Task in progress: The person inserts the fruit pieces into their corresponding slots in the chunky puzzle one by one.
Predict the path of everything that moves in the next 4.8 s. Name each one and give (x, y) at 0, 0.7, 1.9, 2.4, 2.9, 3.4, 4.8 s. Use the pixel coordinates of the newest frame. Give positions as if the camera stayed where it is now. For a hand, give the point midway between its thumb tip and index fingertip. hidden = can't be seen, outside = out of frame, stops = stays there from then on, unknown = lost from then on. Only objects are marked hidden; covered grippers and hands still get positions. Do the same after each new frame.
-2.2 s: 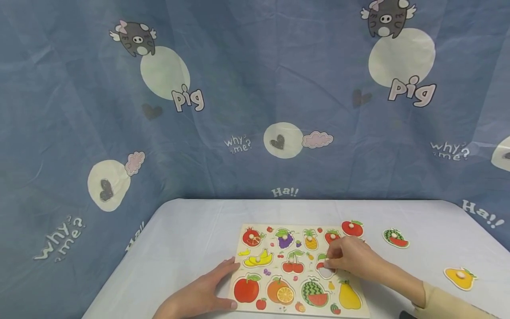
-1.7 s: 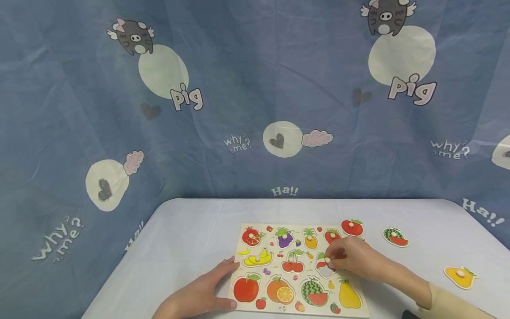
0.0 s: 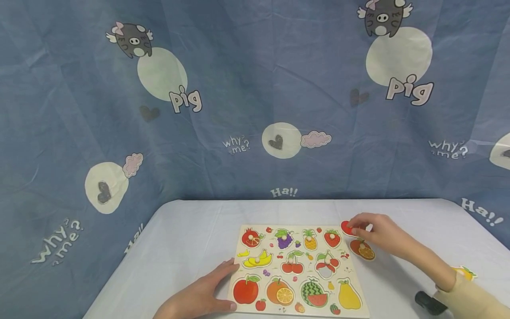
red apple puzzle piece: (351, 228) (351, 228) (352, 229) (353, 228) (354, 228) (356, 228) (346, 238)

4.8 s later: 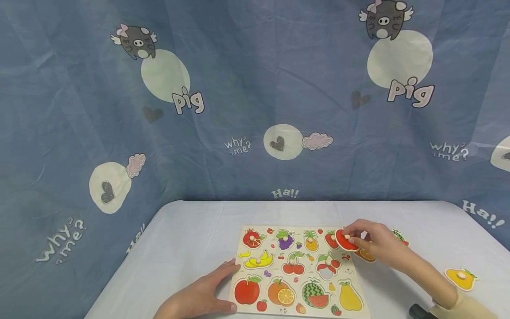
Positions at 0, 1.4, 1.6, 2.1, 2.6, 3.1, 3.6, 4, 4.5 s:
red apple puzzle piece: (347, 239) (321, 252) (317, 253) (309, 257) (300, 260) (290, 264) (281, 270) (275, 272) (268, 272)
right hand: (338, 237) (310, 250) (307, 252) (298, 255) (289, 258) (279, 262) (271, 267) (267, 270) (259, 270)

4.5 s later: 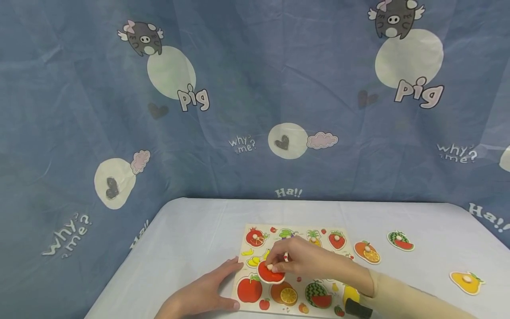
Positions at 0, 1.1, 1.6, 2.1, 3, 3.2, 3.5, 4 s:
red apple puzzle piece: (272, 271) (259, 276) (256, 281) (253, 286) (250, 289) stops
right hand: (263, 269) (251, 271) (247, 275) (244, 281) (243, 284) stops

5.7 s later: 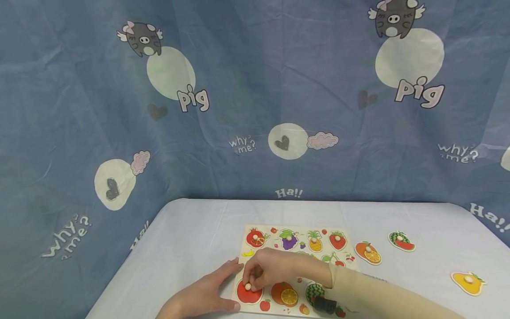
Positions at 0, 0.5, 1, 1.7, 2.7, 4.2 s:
right hand: (242, 285) (243, 276) (250, 272) (264, 263) (293, 246) (345, 244)

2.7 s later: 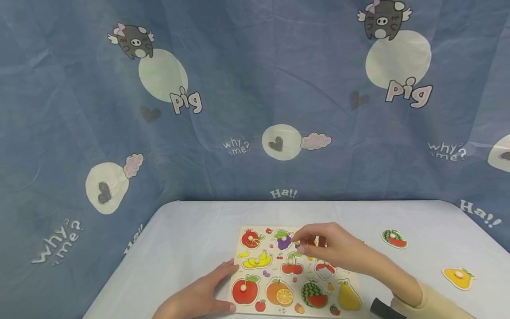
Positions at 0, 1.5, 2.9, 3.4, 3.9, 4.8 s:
right hand: (287, 246) (338, 243) (348, 242) (350, 243) (349, 245) (350, 249)

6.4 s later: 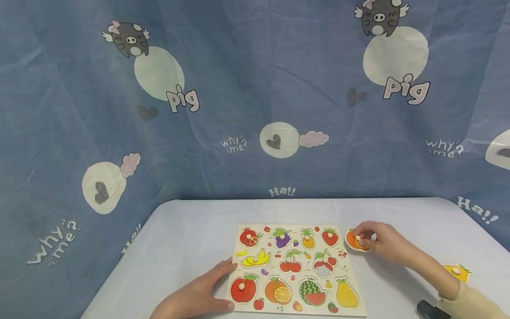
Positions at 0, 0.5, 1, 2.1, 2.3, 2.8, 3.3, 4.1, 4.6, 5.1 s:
orange fruit puzzle piece: (358, 241) (356, 240) (356, 240) (349, 237) (347, 238) (342, 242) (336, 244) (325, 251) (317, 256) (308, 259)
right hand: (347, 239) (347, 237) (345, 237) (339, 235) (336, 235) (333, 240) (327, 242) (315, 250) (307, 254) (299, 257)

